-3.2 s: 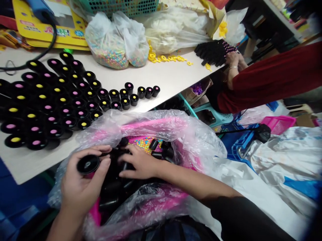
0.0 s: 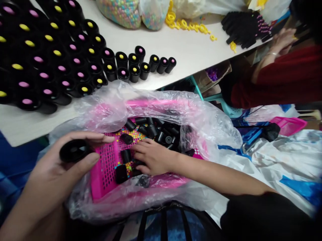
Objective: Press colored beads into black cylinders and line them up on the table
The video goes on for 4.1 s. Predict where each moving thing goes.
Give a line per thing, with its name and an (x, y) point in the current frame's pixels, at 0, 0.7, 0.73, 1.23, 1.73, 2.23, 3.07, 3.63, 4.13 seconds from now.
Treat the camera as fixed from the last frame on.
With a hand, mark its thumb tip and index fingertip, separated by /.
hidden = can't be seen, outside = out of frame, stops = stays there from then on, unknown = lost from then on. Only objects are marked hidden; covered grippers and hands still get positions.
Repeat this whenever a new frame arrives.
black cylinder: (74, 151) (45, 141) (43, 140) (46, 136) (80, 138) (105, 139) (9, 168) outside (13, 118)
yellow bead: hidden hidden hidden hidden hidden (103, 140) (32, 130) outside outside
left hand: (99, 150)/(99, 139) (82, 138)/(77, 125) (80, 138)/(76, 123) (83, 133)/(79, 120) unknown
right hand: (136, 171)/(132, 160) (121, 153)/(118, 142) (123, 155)/(120, 146) (124, 139)/(123, 138) (113, 130)/(112, 133) (107, 138)/(102, 139) (136, 118)/(135, 116) (139, 141)/(135, 136) (138, 141)/(133, 126)

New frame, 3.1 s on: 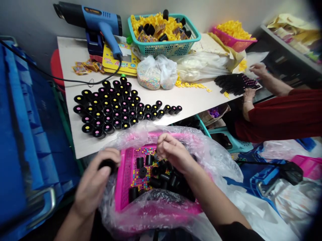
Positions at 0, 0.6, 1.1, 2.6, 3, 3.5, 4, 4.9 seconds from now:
black cylinder: (107, 167) (80, 146) (85, 138) stops
black cylinder: hidden hidden (156, 155) (123, 172) (126, 172) (131, 189) (133, 185) hidden
yellow bead: (101, 148) (80, 142) (86, 139) (86, 139) (86, 139) (86, 139) hidden hidden
left hand: (110, 164)/(118, 164) (91, 146)/(81, 138) unknown
right hand: (161, 148)/(158, 146) (153, 166)/(150, 161) (157, 163)/(154, 152) (161, 182)/(159, 170) (153, 200)/(149, 198) (175, 192)/(172, 182) (170, 202)/(169, 183) (154, 169)/(154, 162)

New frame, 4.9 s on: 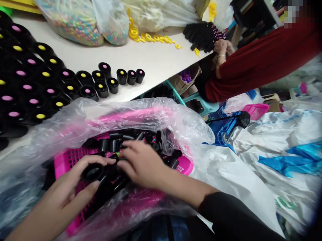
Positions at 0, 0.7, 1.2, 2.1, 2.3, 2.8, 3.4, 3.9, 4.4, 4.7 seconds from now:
black cylinder: hidden (99, 166) (99, 167) (84, 164) (82, 163) (47, 150) (82, 155) hidden hidden hidden
yellow plastic ring piece: hidden hidden hidden (149, 145) (149, 145) (149, 145) (149, 145) (149, 145) (153, 135) (147, 139)
right hand: (117, 164)/(119, 153) (128, 148)/(133, 140) (125, 200)/(117, 180) (109, 194)/(109, 178) (114, 197)/(110, 181) (150, 132)/(152, 123) (171, 135)/(170, 130) (166, 157)/(165, 152) (152, 150)/(150, 137) (151, 160)/(144, 151)

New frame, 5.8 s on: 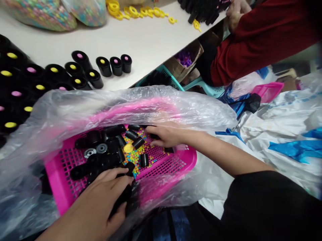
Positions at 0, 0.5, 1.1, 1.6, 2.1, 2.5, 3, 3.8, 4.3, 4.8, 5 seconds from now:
yellow plastic ring piece: (128, 148) (128, 148) (128, 148) (134, 146) (142, 129) hidden hidden hidden hidden hidden hidden
left hand: (117, 199)/(134, 182) (117, 202)/(132, 184) (115, 204)/(132, 184) (116, 204)/(131, 186) stops
right hand: (148, 141)/(145, 135) (143, 145)/(140, 144) (144, 147)/(142, 145) (135, 151)/(139, 146) (133, 161)/(138, 159) (134, 139)/(139, 140) (166, 122)/(157, 120) (131, 138)/(134, 139) (130, 137)/(132, 136) (230, 94)/(247, 66) (140, 149)/(128, 136)

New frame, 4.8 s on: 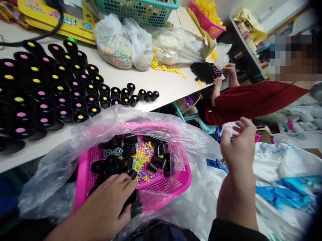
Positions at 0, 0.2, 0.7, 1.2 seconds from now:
right hand: (222, 134)/(231, 122) (151, 159)/(144, 146) (129, 172)/(129, 159) (136, 183)/(137, 186)

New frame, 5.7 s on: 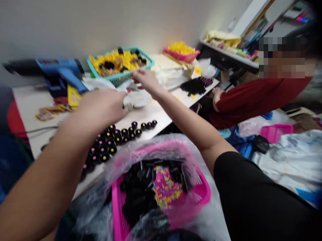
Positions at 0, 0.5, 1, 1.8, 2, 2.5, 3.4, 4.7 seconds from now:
white plastic bag: (123, 94) (132, 100) stops
left hand: (126, 113)/(122, 105) (149, 217)/(158, 203) (147, 218)/(152, 215) (146, 210)/(148, 215) (149, 212)/(151, 213) (152, 212)/(154, 205) (146, 188)/(134, 166) (148, 201)/(151, 193)
right hand: (149, 77)/(137, 93) (160, 180)/(153, 170) (166, 210)/(160, 198) (158, 203)/(157, 199) (156, 198)/(155, 196) (164, 179)/(162, 171) (148, 191)/(139, 177) (182, 172)/(177, 171)

